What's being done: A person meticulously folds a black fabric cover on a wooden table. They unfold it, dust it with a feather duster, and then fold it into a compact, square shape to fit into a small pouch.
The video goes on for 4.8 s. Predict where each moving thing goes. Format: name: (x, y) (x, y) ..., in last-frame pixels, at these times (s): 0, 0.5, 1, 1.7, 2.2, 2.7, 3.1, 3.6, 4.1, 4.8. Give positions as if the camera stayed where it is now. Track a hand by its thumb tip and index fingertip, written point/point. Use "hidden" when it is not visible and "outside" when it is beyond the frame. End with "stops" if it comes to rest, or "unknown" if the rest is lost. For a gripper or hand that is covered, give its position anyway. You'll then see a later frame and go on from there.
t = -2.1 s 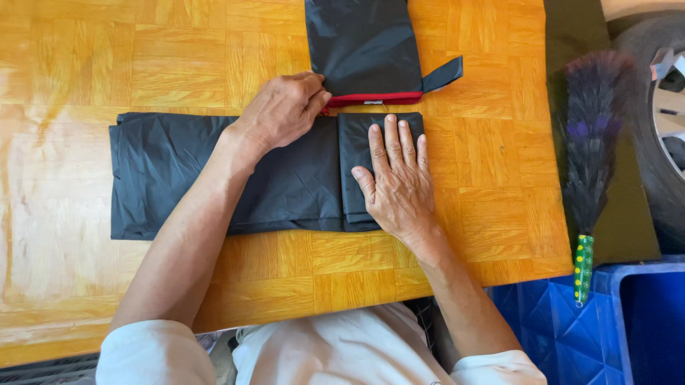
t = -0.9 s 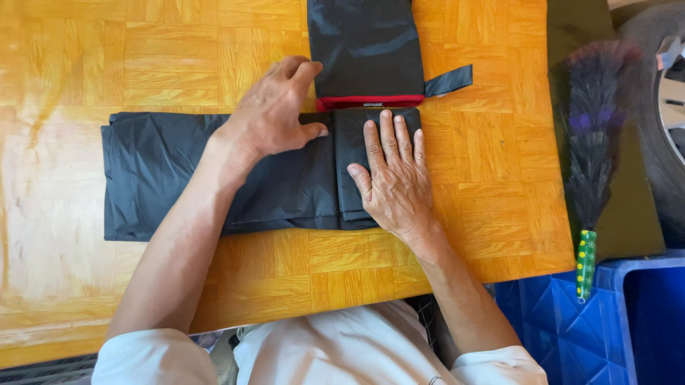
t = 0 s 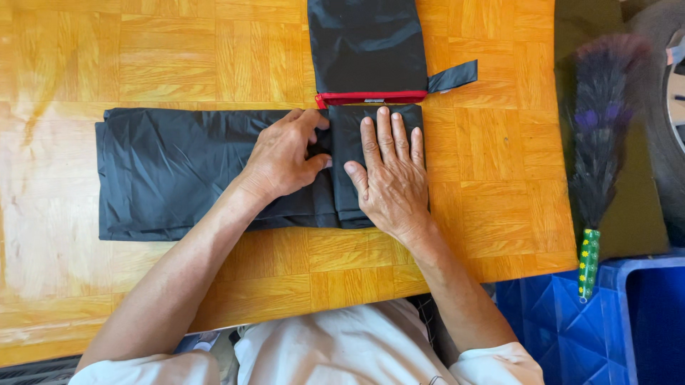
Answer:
left hand: (325, 163)/(327, 125) (329, 158)/(348, 132) (352, 169)/(347, 140) (352, 172)/(351, 136) (365, 200)/(355, 135) (364, 201)/(355, 135) (364, 201)/(354, 134) (361, 206)/(354, 137) (361, 208)/(353, 134) (356, 215)/(350, 127)
right hand: (345, 164)/(363, 120) (344, 166)/(362, 122) (429, 117)/(440, 103) (412, 108)/(413, 119) (403, 125)/(404, 139) (407, 145)/(409, 159) (406, 167)/(404, 164) (405, 171)/(437, 137) (347, 153)/(380, 115) (336, 164)/(365, 113)

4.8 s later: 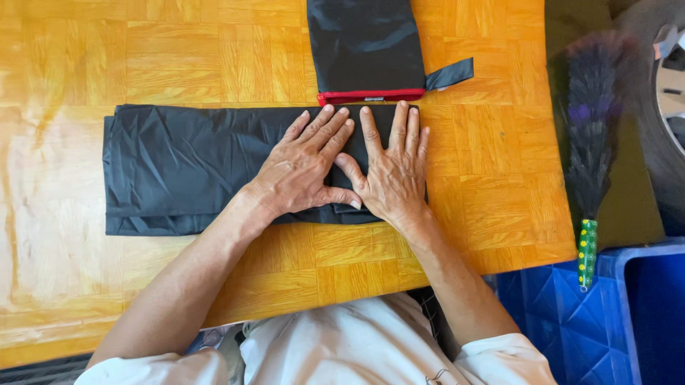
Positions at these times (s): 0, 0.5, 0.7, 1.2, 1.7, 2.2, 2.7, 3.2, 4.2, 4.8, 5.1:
black folded fabric cover: (265, 167) (265, 167) (265, 167) (265, 167) (266, 164) (273, 156) (317, 162) (326, 163) stops
left hand: (359, 208)/(351, 122) (358, 223)/(337, 136) (355, 223)/(334, 143) (323, 221)/(304, 209) (214, 212)/(198, 205) (229, 177)/(199, 173) (247, 193)/(238, 178) (262, 194)/(283, 154) (335, 190)/(347, 142) (342, 192)/(345, 142) (341, 191)/(346, 142)
right hand: (338, 159)/(364, 109) (338, 161)/(361, 110) (338, 162)/(360, 112) (336, 164)/(348, 117) (337, 163)/(352, 117) (336, 163)/(352, 117) (336, 163)/(352, 117) (336, 164)/(350, 118) (338, 164)/(353, 115) (336, 165)/(351, 115) (336, 164)/(361, 112)

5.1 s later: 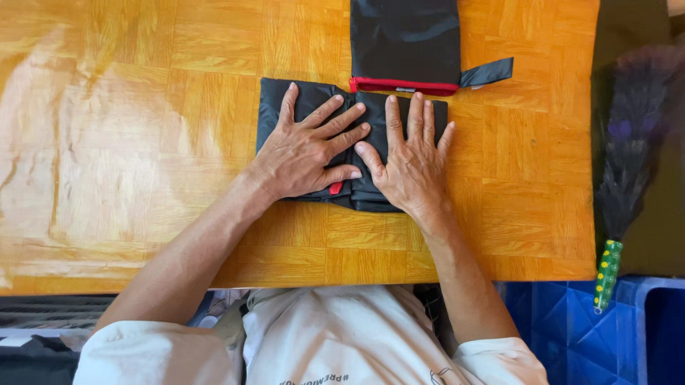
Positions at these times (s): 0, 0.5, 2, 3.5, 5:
black folded fabric cover: (352, 148) (372, 148) (310, 147) (355, 125) (328, 133)
left hand: (360, 174)/(371, 127) (376, 176)/(383, 125) (313, 157)/(295, 134) (325, 153)/(308, 113) (333, 145)/(318, 128)
right hand: (358, 147)/(390, 99) (475, 133)/(467, 119) (320, 143)/(318, 98) (357, 163)/(376, 86) (304, 141)/(262, 98)

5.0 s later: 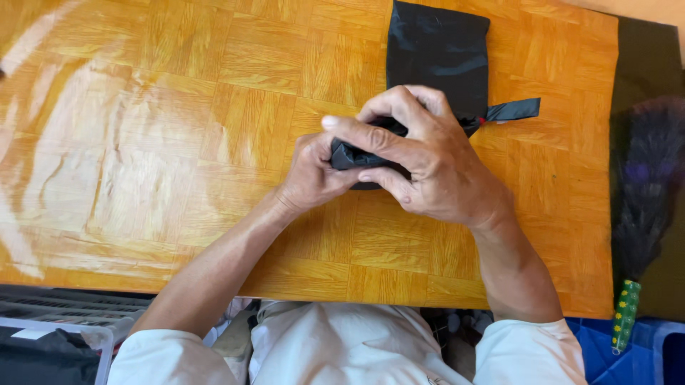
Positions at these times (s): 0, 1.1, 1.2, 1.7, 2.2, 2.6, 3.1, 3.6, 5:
black folded fabric cover: (375, 155) (402, 154) (403, 152) (379, 170) (367, 165) (383, 160) (345, 96) (347, 98) (371, 129)
left hand: (373, 166)/(359, 149) (389, 180)/(342, 169) (391, 175)/(359, 157) (371, 131)/(368, 88) (358, 122)/(358, 85) (359, 124)/(372, 96) (292, 96)/(280, 63) (293, 93)/(281, 65) (374, 153)/(351, 117)
right hand: (356, 161)/(332, 120) (423, 177)/(476, 132) (422, 166)/(485, 136) (375, 138)/(390, 92) (357, 145)/(387, 95) (403, 108)/(407, 118) (337, 163)/(326, 159) (342, 168)/(342, 153) (408, 137)/(398, 138)

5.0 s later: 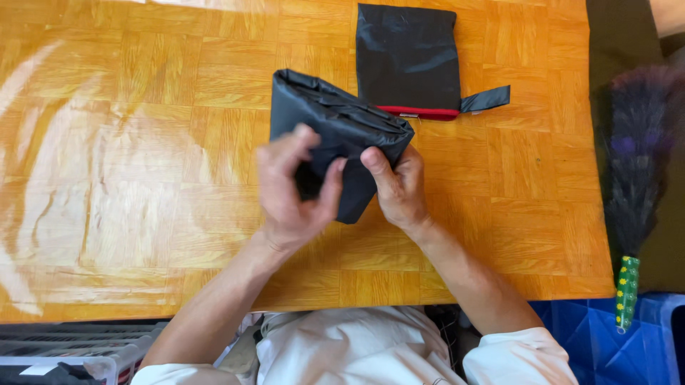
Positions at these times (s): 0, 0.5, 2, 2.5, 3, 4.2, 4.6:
black folded fabric cover: (337, 137) (342, 179) (343, 181) (345, 180) (348, 172) (381, 165) (398, 186)
left hand: (337, 161)/(305, 129) (347, 156)/(298, 115) (328, 140)/(310, 132) (328, 134)/(312, 111) (364, 182)/(313, 106) (330, 144)/(316, 130) (390, 113)/(392, 99)
right hand: (373, 141)/(366, 142) (376, 112)/(381, 115) (385, 105)/(383, 133) (386, 99)/(384, 131) (383, 102)/(386, 138) (399, 113)/(402, 117) (409, 140)/(401, 128)

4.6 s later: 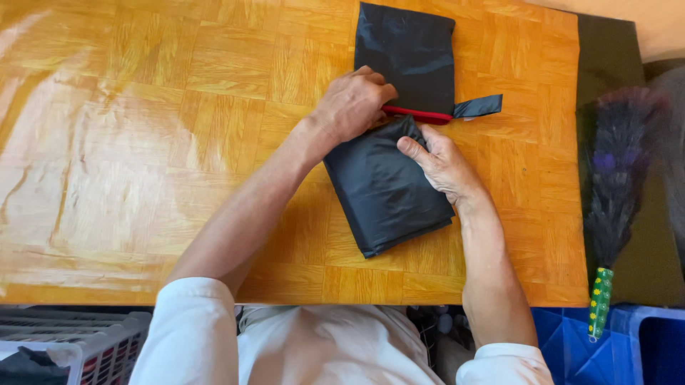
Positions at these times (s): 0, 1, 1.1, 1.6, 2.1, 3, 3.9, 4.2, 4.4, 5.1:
black folded fabric cover: (387, 184) (396, 173) (396, 172) (395, 173) (392, 178) (411, 129) (398, 165) (401, 182) (399, 180) (390, 160)
black pouch with red zipper: (406, 62) (354, 71) (359, 70) (373, 66) (355, 69) (443, 49) (444, 78) (447, 98) (446, 94) (420, 93)
left hand: (384, 111)/(386, 97) (342, 121)/(352, 122) (349, 119)/(359, 119) (390, 107)/(395, 106) (405, 97)/(403, 103) (402, 97)/(390, 78) (370, 167)/(380, 134) (389, 174)/(404, 110) (401, 155)/(410, 108) (393, 147)/(375, 112)
right hand: (400, 139)/(394, 127) (413, 133)/(409, 114) (412, 132)/(411, 112) (408, 132)/(428, 113) (397, 137)/(415, 122) (449, 115)/(469, 94) (436, 164)/(449, 138) (580, 200)/(516, 89) (441, 157)/(475, 102) (408, 145)/(422, 132)

